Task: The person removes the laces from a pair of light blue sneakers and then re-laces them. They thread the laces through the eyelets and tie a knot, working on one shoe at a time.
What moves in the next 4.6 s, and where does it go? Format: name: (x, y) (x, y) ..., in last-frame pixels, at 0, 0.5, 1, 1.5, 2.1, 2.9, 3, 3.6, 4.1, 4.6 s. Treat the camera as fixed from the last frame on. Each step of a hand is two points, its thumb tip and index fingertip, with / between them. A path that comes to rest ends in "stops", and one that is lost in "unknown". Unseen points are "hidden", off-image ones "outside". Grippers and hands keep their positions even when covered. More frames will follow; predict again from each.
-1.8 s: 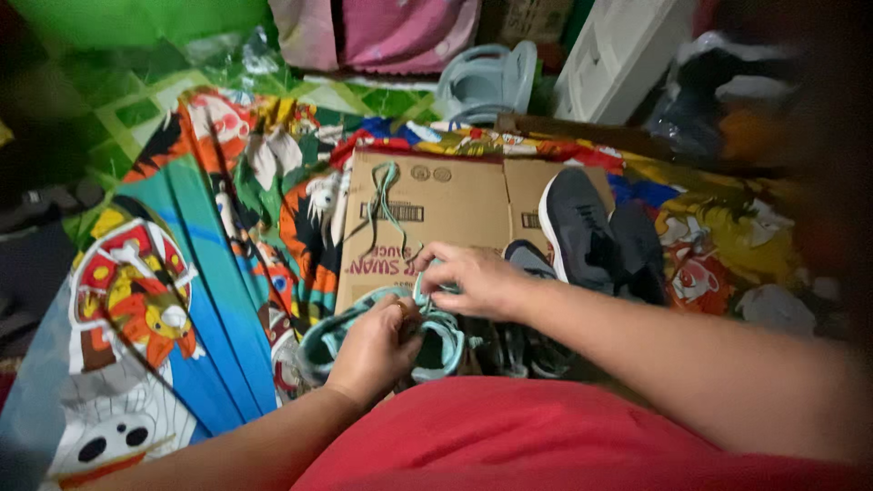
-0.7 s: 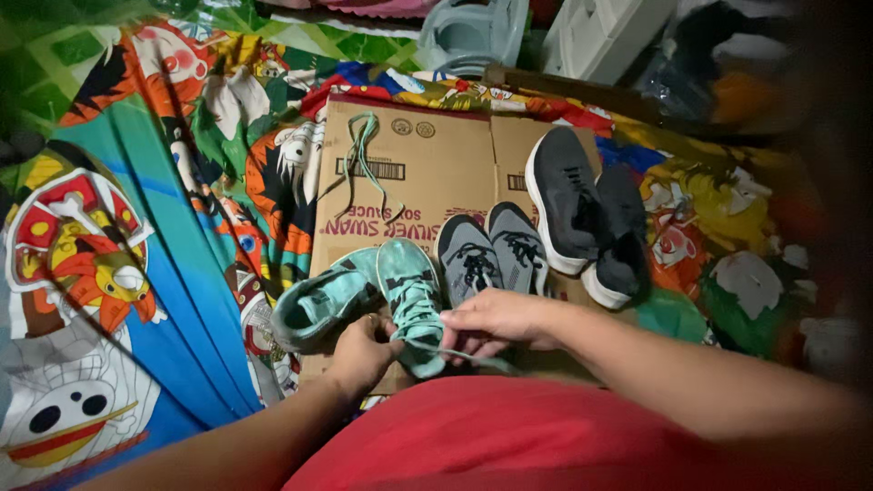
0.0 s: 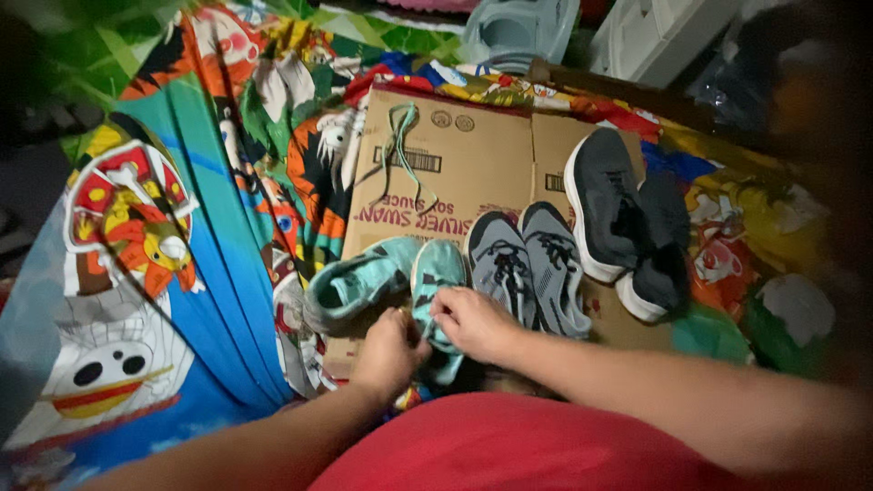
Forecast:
light blue shoelace: (428, 325) (425, 323) (438, 299) (466, 303) (446, 281) (433, 287) (429, 290) (438, 285) (471, 290) (466, 296)
left hand: (422, 341)/(409, 331) (419, 348)/(407, 341) (413, 345)/(399, 337) (404, 342)/(393, 338) (405, 295)/(407, 304) (408, 297)/(408, 309) (407, 298)/(408, 308) (421, 308)/(411, 318) (441, 326)/(435, 315) (361, 326)/(362, 329)
right hand: (441, 317)/(441, 313) (440, 328)/(438, 320) (441, 277)/(451, 285) (486, 232)/(486, 245) (461, 280)/(469, 280) (436, 295)/(440, 287) (432, 298)/(436, 292) (441, 321)/(442, 312) (478, 367)/(468, 349) (474, 364)/(470, 349)

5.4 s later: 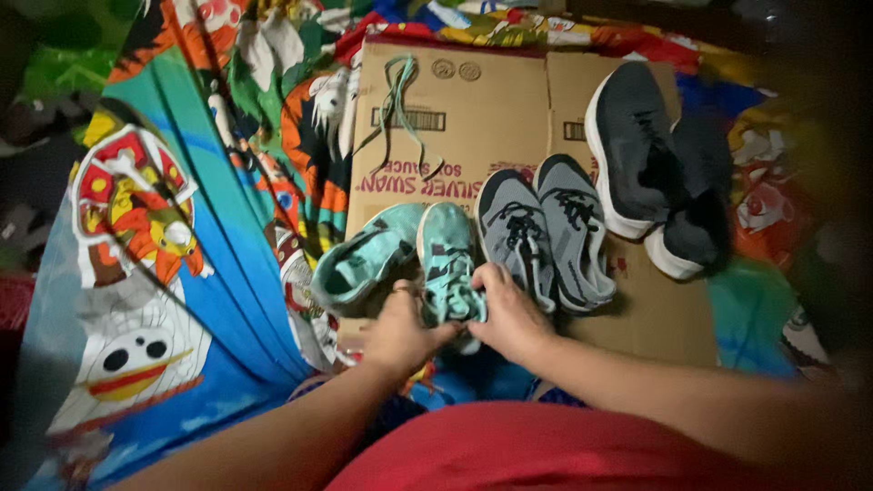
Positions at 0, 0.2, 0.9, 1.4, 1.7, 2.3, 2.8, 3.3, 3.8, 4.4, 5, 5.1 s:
light blue sneaker: (447, 273) (444, 274) (437, 279) (442, 283) (437, 269) (438, 246) (433, 268) (438, 271) (438, 280) (429, 259) stops
left hand: (450, 331)/(413, 293) (424, 316)/(406, 292) (419, 288)/(412, 273) (439, 281)/(425, 274) (441, 293)/(424, 267) (422, 272)/(406, 245) (402, 306)/(394, 266) (422, 323)/(404, 287) (406, 310)/(407, 284) (388, 298)/(394, 255) (401, 292)/(398, 289) (399, 293)/(396, 290)
right hand: (471, 324)/(479, 283) (471, 318)/(482, 292) (454, 288)/(458, 274) (462, 289)/(473, 261) (465, 278)/(468, 257) (461, 290)/(465, 237) (470, 319)/(469, 272) (468, 325)/(479, 284) (471, 310)/(477, 286) (456, 287)/(445, 264) (468, 291)/(475, 247) (469, 285)/(465, 249)

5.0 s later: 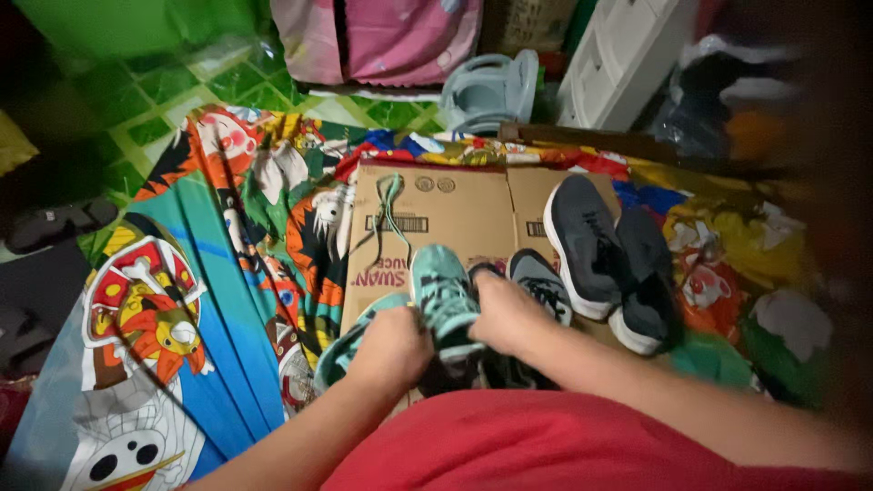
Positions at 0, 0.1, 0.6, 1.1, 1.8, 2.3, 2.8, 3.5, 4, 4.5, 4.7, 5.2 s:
light blue sneaker: (446, 306) (444, 303) (444, 315) (460, 330) (457, 338) (457, 338) (459, 338) (447, 337) stops
light blue shoelace: (446, 300) (446, 300) (440, 306) (453, 323) (457, 329) (454, 332) (458, 341) (453, 346) (445, 338) (423, 350) (421, 352) (409, 358)
left hand: (418, 332)/(414, 331) (416, 333)/(413, 332) (437, 348)/(423, 357) (411, 375)/(421, 351) (436, 374)/(425, 373) (436, 378)/(431, 373) (431, 364)/(424, 365) (416, 392)/(412, 399) (419, 381)/(419, 383) (416, 362)/(419, 361) (417, 367)/(419, 357) (412, 383)/(408, 385)
right hand: (476, 331)/(480, 293) (476, 325)/(472, 295) (478, 332)/(467, 307) (494, 359)/(483, 347) (501, 373)/(498, 371) (495, 371)/(492, 370) (492, 367)/(501, 378) (509, 377)/(501, 371) (473, 362)/(466, 357) (429, 375)/(437, 380) (433, 374)/(434, 376) (432, 370)/(428, 370)

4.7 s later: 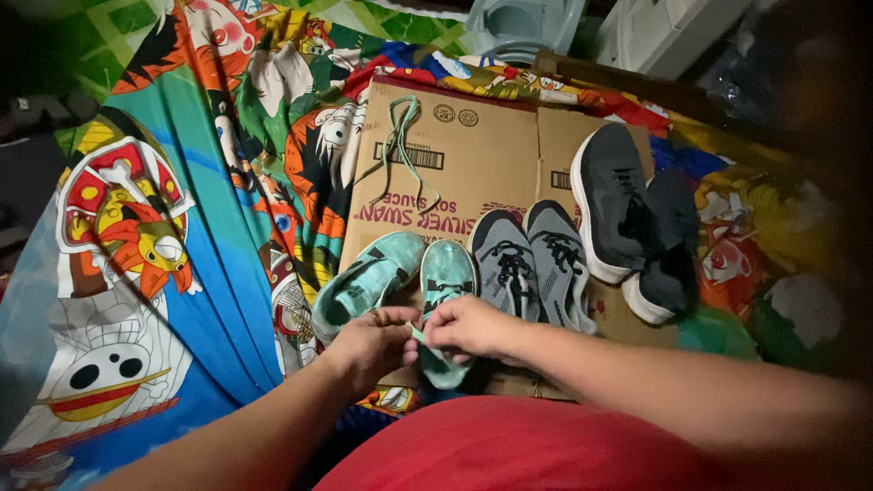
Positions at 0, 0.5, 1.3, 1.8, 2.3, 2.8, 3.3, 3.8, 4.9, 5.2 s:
light blue shoelace: (426, 337) (414, 338) (417, 330) (412, 330) (402, 333) (412, 340) (409, 338) (402, 334) (418, 320) (418, 325)
left hand: (409, 329)/(412, 318) (403, 348)/(398, 349) (405, 349)/(399, 353) (399, 353)/(395, 356) (401, 342)/(401, 348) (401, 345)/(399, 352) (402, 333)/(407, 343) (398, 335)/(394, 343) (417, 350)/(413, 339) (408, 331)/(402, 339)
right hand: (426, 340)/(426, 342) (424, 334)/(419, 333) (431, 317)/(431, 319) (422, 311)/(423, 312) (405, 343)/(403, 322) (418, 352)/(413, 345) (407, 344)/(412, 332) (407, 341)/(405, 332) (414, 320)/(415, 323) (425, 341)/(418, 317)

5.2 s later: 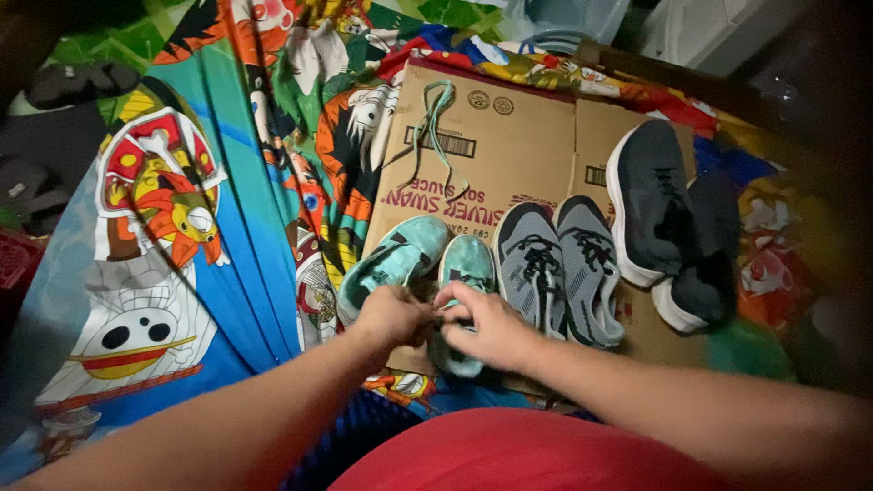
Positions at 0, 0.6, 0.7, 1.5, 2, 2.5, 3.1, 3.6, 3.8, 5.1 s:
light blue shoelace: (439, 312) (430, 317) (426, 313) (425, 314) (426, 312) (431, 320) (435, 309) (434, 318) (430, 313) (419, 315)
left hand: (428, 318)/(422, 325) (423, 315)/(425, 321) (427, 315)/(425, 322) (419, 316)/(415, 320) (413, 313)/(419, 318) (422, 315)/(430, 321) (431, 306)/(431, 313) (422, 305)/(427, 311) (417, 308)/(424, 309) (412, 307)/(419, 316)
right hand: (446, 329)/(440, 304) (436, 319)/(435, 313) (429, 315)/(433, 309) (432, 328)/(427, 316) (426, 318)/(426, 305) (433, 321)/(433, 313) (438, 310)/(439, 305) (439, 315)/(442, 313) (438, 314)/(441, 307) (426, 314)/(425, 309)

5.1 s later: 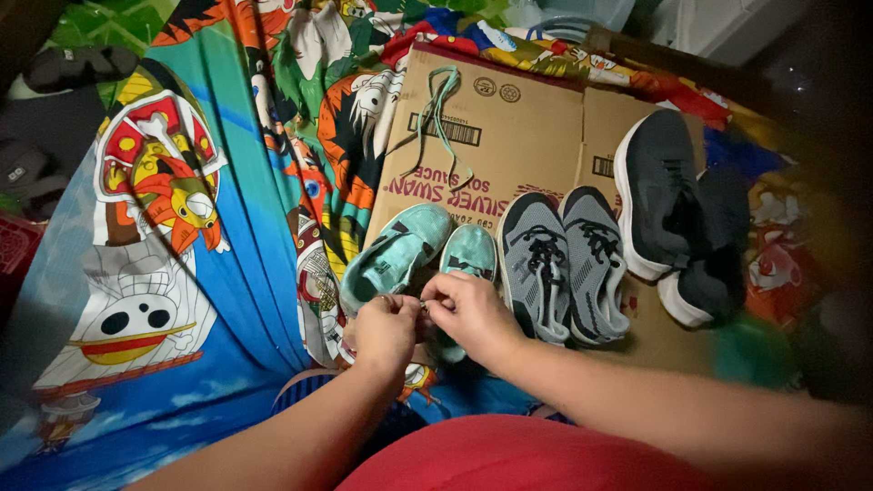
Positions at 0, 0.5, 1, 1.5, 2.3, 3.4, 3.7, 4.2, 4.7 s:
light blue shoelace: (423, 306) (425, 306) (430, 304) (435, 303) (443, 294) (438, 296) (435, 303) stops
left hand: (416, 297)/(423, 306) (416, 298)/(420, 308) (424, 305)/(427, 301) (428, 302)/(429, 295) (435, 295)/(437, 293) (434, 287)/(436, 295) (429, 293)/(435, 300) (424, 290)/(424, 298) (425, 295)/(418, 308)
right hand: (430, 304)/(430, 299) (434, 311)/(433, 303) (439, 304)/(438, 301) (443, 302)/(443, 295) (451, 293)/(454, 281) (446, 301)/(442, 292) (444, 305)/(441, 299) (437, 305)/(430, 295) (434, 309)/(436, 302)

